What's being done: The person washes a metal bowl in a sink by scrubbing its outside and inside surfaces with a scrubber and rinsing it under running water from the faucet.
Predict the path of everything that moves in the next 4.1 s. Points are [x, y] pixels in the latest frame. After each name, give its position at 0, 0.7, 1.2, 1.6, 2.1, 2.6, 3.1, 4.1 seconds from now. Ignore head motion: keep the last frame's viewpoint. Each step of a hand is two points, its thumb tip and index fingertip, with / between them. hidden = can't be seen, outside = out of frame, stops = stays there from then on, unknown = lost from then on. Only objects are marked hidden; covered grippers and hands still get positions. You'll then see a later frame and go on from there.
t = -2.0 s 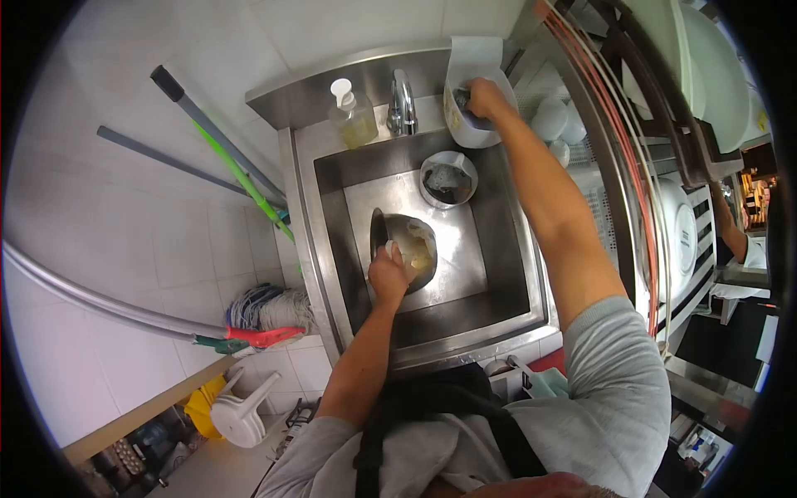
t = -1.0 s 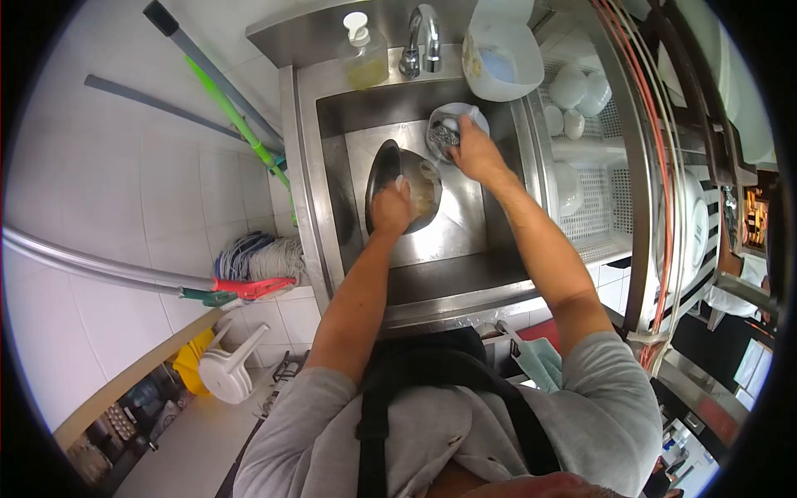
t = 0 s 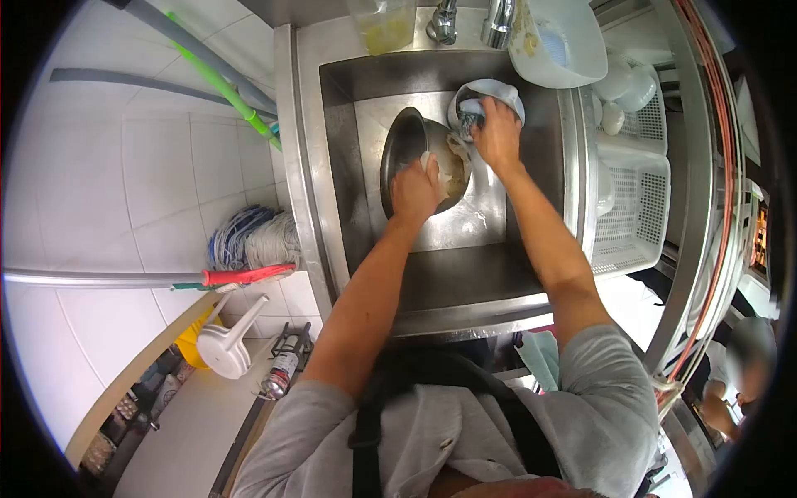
metal bowl: [425, 162] [406, 171] [406, 172] [409, 183] [419, 219] [412, 214] [411, 213] [417, 217]
steel wool scrubber with blue pad: [471, 120] [438, 159] [431, 167] [430, 168] [443, 182] [441, 215] [433, 209] [406, 167]
left hand: [433, 158]/[420, 169] [406, 171]/[404, 182] [409, 179]/[408, 191] [411, 181]/[411, 195] [422, 222]/[418, 234] [422, 225]/[416, 235] [420, 225]/[415, 238] [417, 219]/[416, 234]
right hand: [481, 127]/[484, 99] [424, 167]/[422, 160] [418, 173]/[420, 172] [429, 161]/[430, 160] [435, 187]/[436, 185] [436, 211]/[438, 211] [427, 211]/[426, 209] [407, 165]/[406, 166]

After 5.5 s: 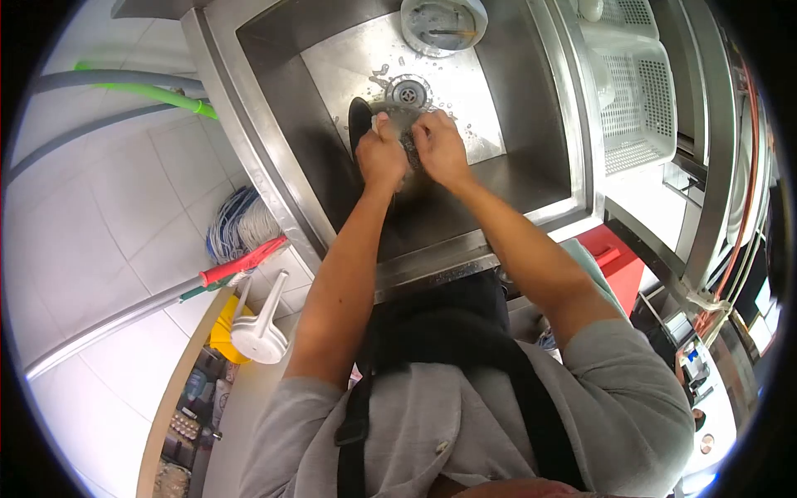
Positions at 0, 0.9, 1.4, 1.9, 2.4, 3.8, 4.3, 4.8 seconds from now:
steel wool scrubber with blue pad: [413, 139] [407, 132] [406, 93] [404, 137] [399, 94] [388, 93] [403, 93] hidden
left hand: [381, 112]/[392, 137] [395, 147]/[397, 159] [382, 133]/[392, 145] [386, 132]/[392, 146] [380, 119]/[395, 140] [381, 138]/[392, 153] [389, 138]/[396, 153] [382, 138]/[393, 152]
right hand: [417, 117]/[418, 120] [401, 124]/[405, 125] [414, 86]/[418, 93] [404, 116]/[409, 121] [403, 83]/[409, 89] [382, 89]/[393, 96] [408, 85]/[414, 94] [371, 105]/[381, 110]

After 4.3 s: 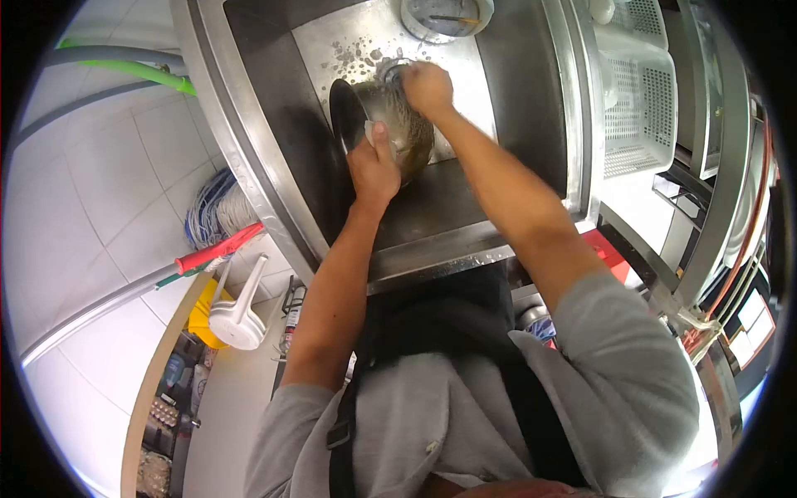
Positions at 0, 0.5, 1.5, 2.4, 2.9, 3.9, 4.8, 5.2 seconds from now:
steel wool scrubber with blue pad: [397, 77] hidden hidden [396, 83] [368, 76] [399, 95] [406, 110] [384, 94]
left hand: [380, 124]/[385, 140] [372, 123]/[382, 139] [373, 96]/[381, 124] [373, 118]/[383, 136] [368, 121]/[378, 135] [370, 119]/[373, 133] [362, 113]/[372, 128] [371, 91]/[369, 107]
right hand: [404, 70]/[409, 80] [363, 88]/[373, 93] [375, 88]/[379, 89] [398, 92]/[400, 98] [365, 73]/[373, 76] [396, 89]/[405, 96] [400, 94]/[402, 98] [367, 72]/[375, 72]

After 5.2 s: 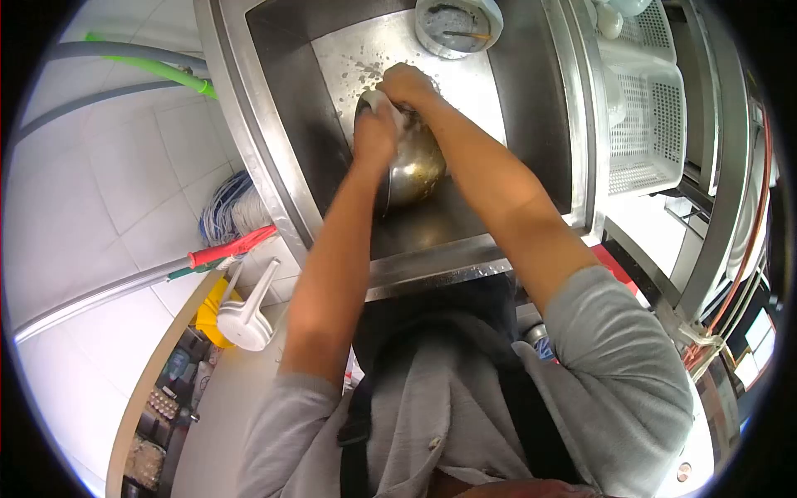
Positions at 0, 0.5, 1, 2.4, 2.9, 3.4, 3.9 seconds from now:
metal bowl: [402, 152] [395, 142] [388, 140] [391, 141] [397, 146] [392, 140] [385, 139]
steel wool scrubber with blue pad: [396, 107] [372, 90] hidden [406, 93] [410, 110] [404, 88] hidden
left hand: [384, 103]/[382, 119] [393, 155]/[394, 167] [392, 153]/[396, 166] [375, 128]/[394, 149] [378, 98]/[386, 123] [384, 145]/[392, 156] [381, 143]/[389, 155]
right hand: [381, 85]/[390, 85] [374, 84]/[383, 88] [385, 108]/[392, 111] [409, 87]/[414, 95] [406, 95]/[414, 101] [403, 81]/[408, 88] [380, 98]/[391, 103]

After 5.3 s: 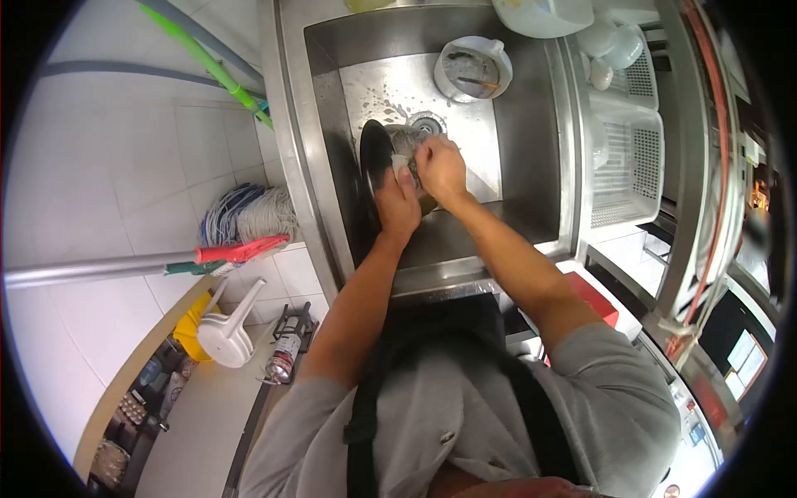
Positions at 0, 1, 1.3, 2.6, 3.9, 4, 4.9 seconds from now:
metal bowl: [400, 169] [412, 167] stops
steel wool scrubber with blue pad: [422, 154] [429, 148] [423, 140] [401, 124] [424, 127] [425, 127] hidden
left hand: [406, 169]/[401, 172] [403, 147]/[408, 161] [398, 136]/[405, 158] [409, 175]/[408, 187] [408, 184]/[409, 194] [406, 196]/[403, 204] [408, 149]/[415, 165]
right hand: [420, 142]/[425, 144] [425, 135]/[427, 140] [422, 131]/[424, 135] [404, 115]/[409, 121] [433, 136]/[434, 147] [426, 126]/[431, 133] [413, 138]/[415, 141]

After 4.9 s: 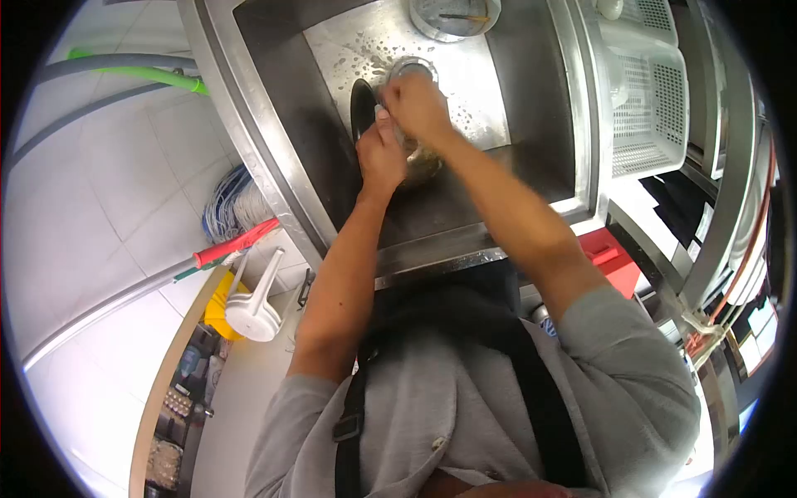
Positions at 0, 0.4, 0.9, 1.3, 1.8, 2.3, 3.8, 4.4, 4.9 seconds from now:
steel wool scrubber with blue pad: hidden hidden hidden [418, 84] hidden hidden [366, 78] [411, 114] [419, 81]
left hand: [382, 111]/[398, 125] [391, 148]/[396, 156] [390, 139]/[394, 154] [395, 143]/[397, 157] [396, 141]/[398, 154] [386, 136]/[389, 140] [385, 144]/[390, 156] [390, 142]/[393, 148] [392, 142]/[393, 145]
right hand: [389, 95]/[395, 96] [385, 102]/[395, 105] [413, 89]/[416, 95] [417, 71]/[424, 79] [425, 103]/[427, 111] [381, 107]/[388, 106] [358, 78]/[371, 78] [404, 102]/[412, 107] [422, 67]/[427, 79]

